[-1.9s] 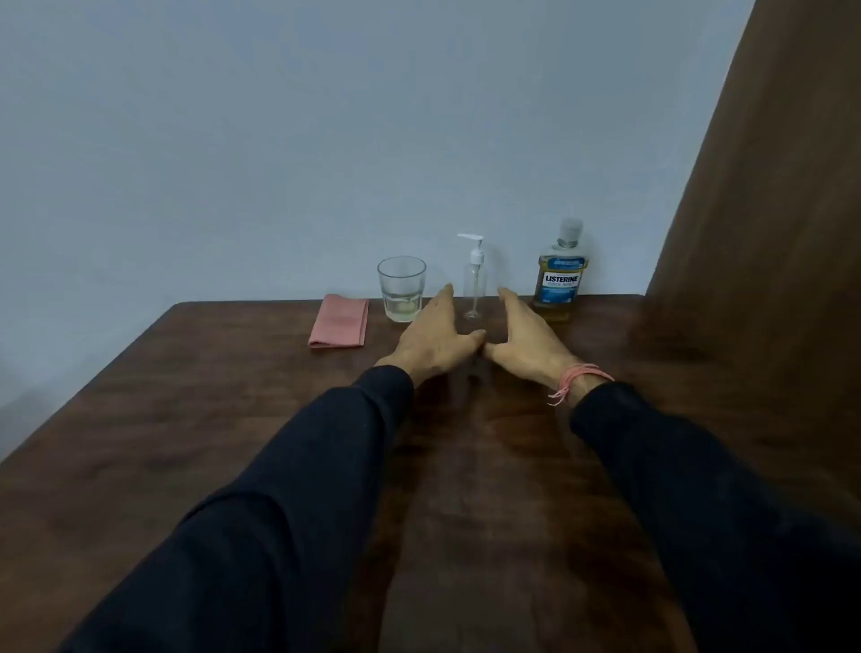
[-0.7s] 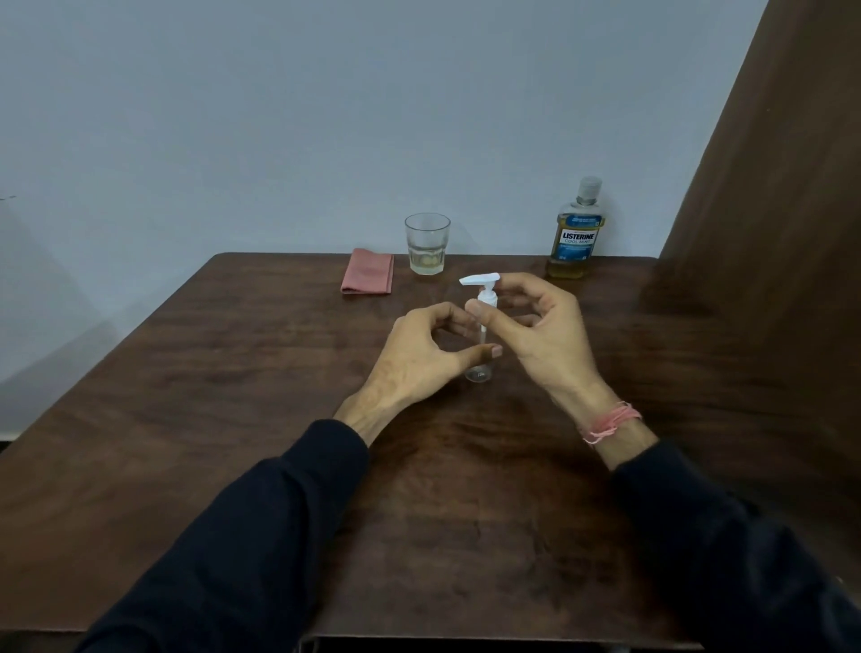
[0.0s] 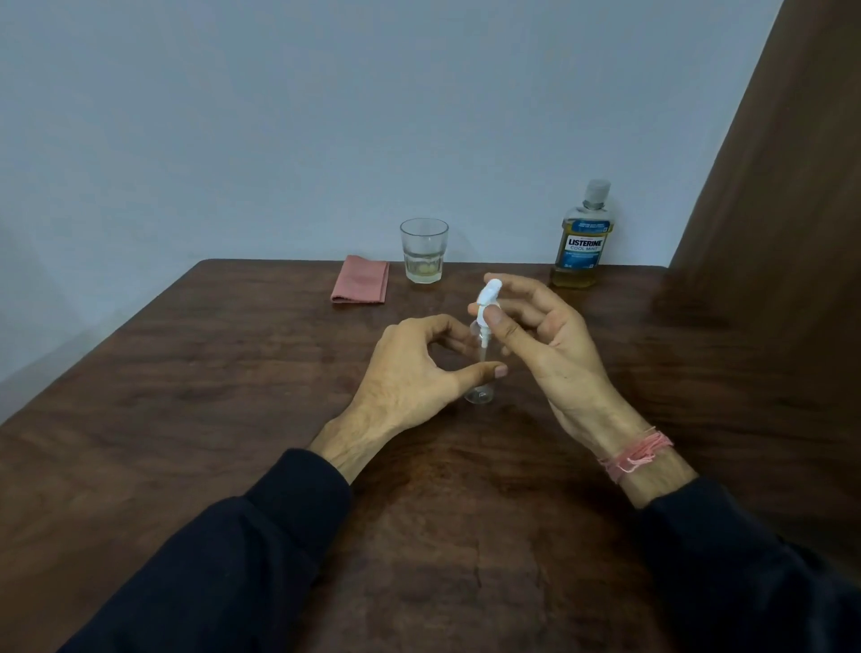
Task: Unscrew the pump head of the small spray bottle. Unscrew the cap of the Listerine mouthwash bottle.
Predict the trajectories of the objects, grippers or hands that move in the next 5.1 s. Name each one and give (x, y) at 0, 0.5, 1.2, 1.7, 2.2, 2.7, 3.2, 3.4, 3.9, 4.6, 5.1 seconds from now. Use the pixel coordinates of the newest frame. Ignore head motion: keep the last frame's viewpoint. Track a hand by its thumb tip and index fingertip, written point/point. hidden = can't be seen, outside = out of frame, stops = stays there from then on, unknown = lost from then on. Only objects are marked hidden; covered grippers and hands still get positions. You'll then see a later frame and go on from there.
white pump head with dip tube: (486, 311) (488, 314) (489, 310) (493, 306) (578, 259) (627, 241) (552, 294) (533, 329) (522, 351) (519, 351) (514, 356)
left hand: (500, 366)/(476, 351) (501, 369)/(473, 353) (502, 369)/(474, 350) (504, 369)/(475, 353) (506, 371)/(481, 351) (496, 373)/(469, 354) (495, 373)/(470, 351) (495, 371)/(472, 348) (494, 370)/(470, 351) (497, 369)/(473, 347) (506, 370)/(461, 313)
right hand: (487, 315)/(490, 284) (497, 321)/(491, 287) (483, 325)/(488, 290) (484, 321)/(497, 288) (576, 271)/(581, 251) (624, 249)/(622, 238) (542, 302)/(558, 295) (518, 334)/(539, 327) (507, 351)/(528, 348) (505, 346)/(525, 345) (510, 329)/(533, 332)

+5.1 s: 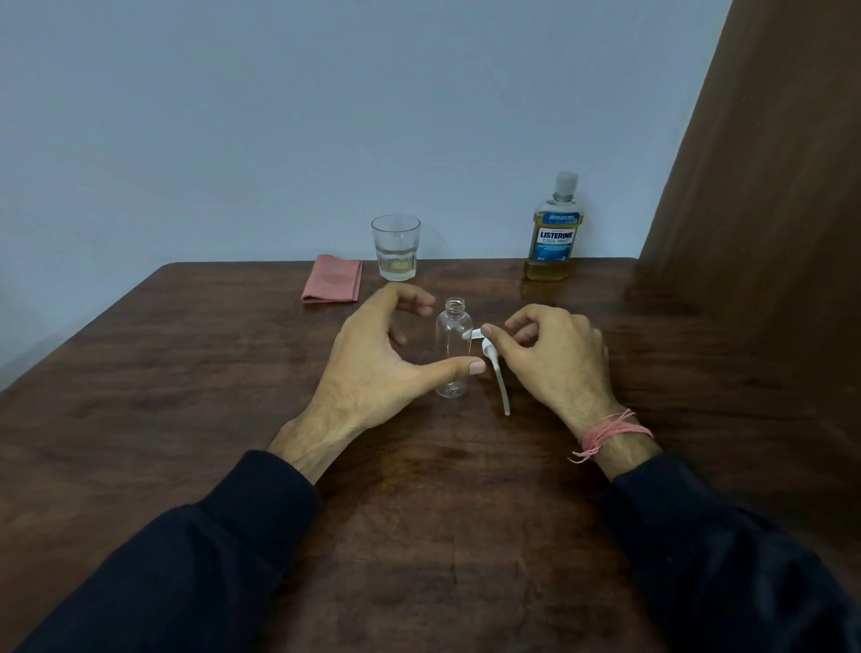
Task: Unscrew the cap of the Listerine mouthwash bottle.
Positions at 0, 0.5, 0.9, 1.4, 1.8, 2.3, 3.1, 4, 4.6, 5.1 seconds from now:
Listerine mouthwash bottle: (554, 236) (554, 236) (554, 236) (553, 236) (555, 250) (580, 303) (587, 332) stops
translucent mouthwash cap: (566, 182) (566, 182) (566, 182) (566, 182) (568, 191) (603, 234) (620, 254) (616, 257) (612, 245) (586, 227)
left hand: (479, 360)/(432, 305) (550, 270)/(538, 258) (536, 222)/(526, 215) (537, 215)/(532, 191) (541, 213)/(534, 213) (564, 251)/(559, 252) (610, 234)/(611, 224) (591, 258)/(590, 244) (621, 251)/(600, 233) (593, 227)/(564, 232)
right hand: (484, 321)/(507, 324) (549, 281)/(558, 273) (571, 251)/(586, 230) (554, 230)/(578, 209) (564, 246)/(566, 236) (596, 305)/(589, 282) (586, 321)/(578, 293) (587, 330)/(576, 304) stops

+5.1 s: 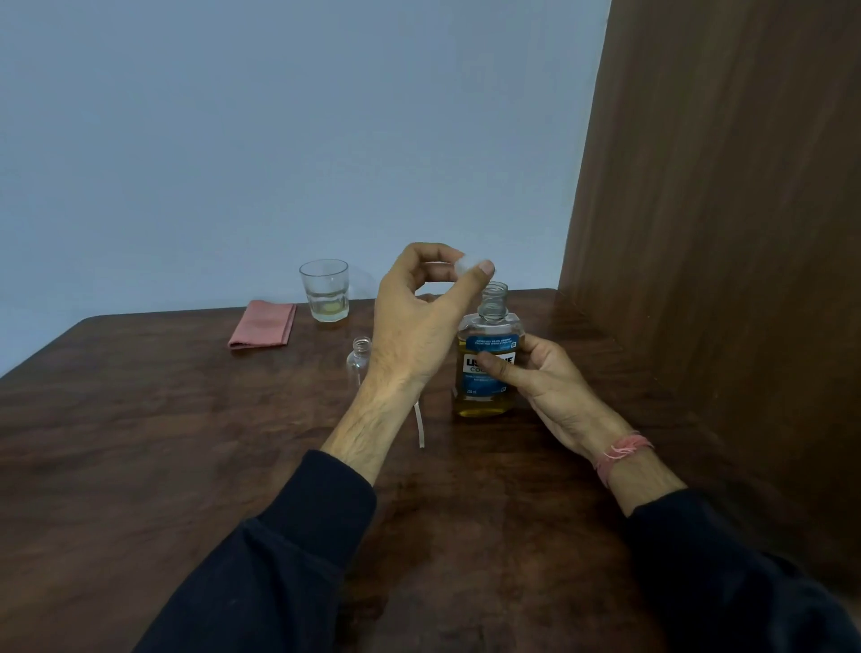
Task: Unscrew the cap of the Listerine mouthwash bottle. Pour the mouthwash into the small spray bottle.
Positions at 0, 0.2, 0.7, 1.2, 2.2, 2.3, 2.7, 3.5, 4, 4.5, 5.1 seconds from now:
small clear plastic bottle: (358, 364) (358, 364) (358, 364) (358, 364) (347, 380) (338, 375) (339, 375) (346, 384) stops
Listerine mouthwash bottle: (487, 362) (487, 361) (488, 363) (489, 362) (421, 339) (409, 331) (424, 335) (420, 342) (423, 337) stops
translucent mouthwash cap: (468, 268) (440, 300) (451, 437) (433, 475) stops
left hand: (476, 268)/(455, 273) (456, 297)/(439, 290) (471, 450)/(441, 439) (466, 484)/(422, 449) (377, 380)/(344, 350) (371, 377)/(340, 346) (372, 374)/(341, 355) (380, 378)/(347, 356) stops
right hand: (485, 358)/(480, 333) (485, 357)/(480, 334) (485, 361)/(479, 337) (484, 360)/(480, 334) (409, 345)/(411, 269) (398, 339)/(395, 265) (416, 348)/(400, 291) (419, 358)/(392, 308) (428, 352)/(397, 305) stops

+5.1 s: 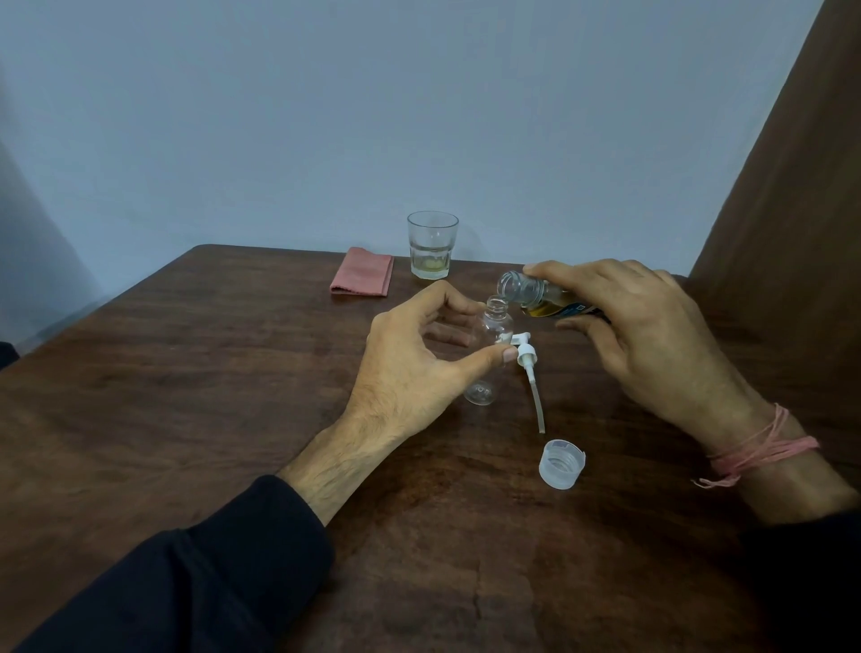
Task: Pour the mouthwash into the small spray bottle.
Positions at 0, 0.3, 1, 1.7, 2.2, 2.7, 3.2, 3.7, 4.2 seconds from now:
right hand: (569, 322)/(542, 261) (573, 320)/(544, 261) (580, 314)/(544, 260) stops

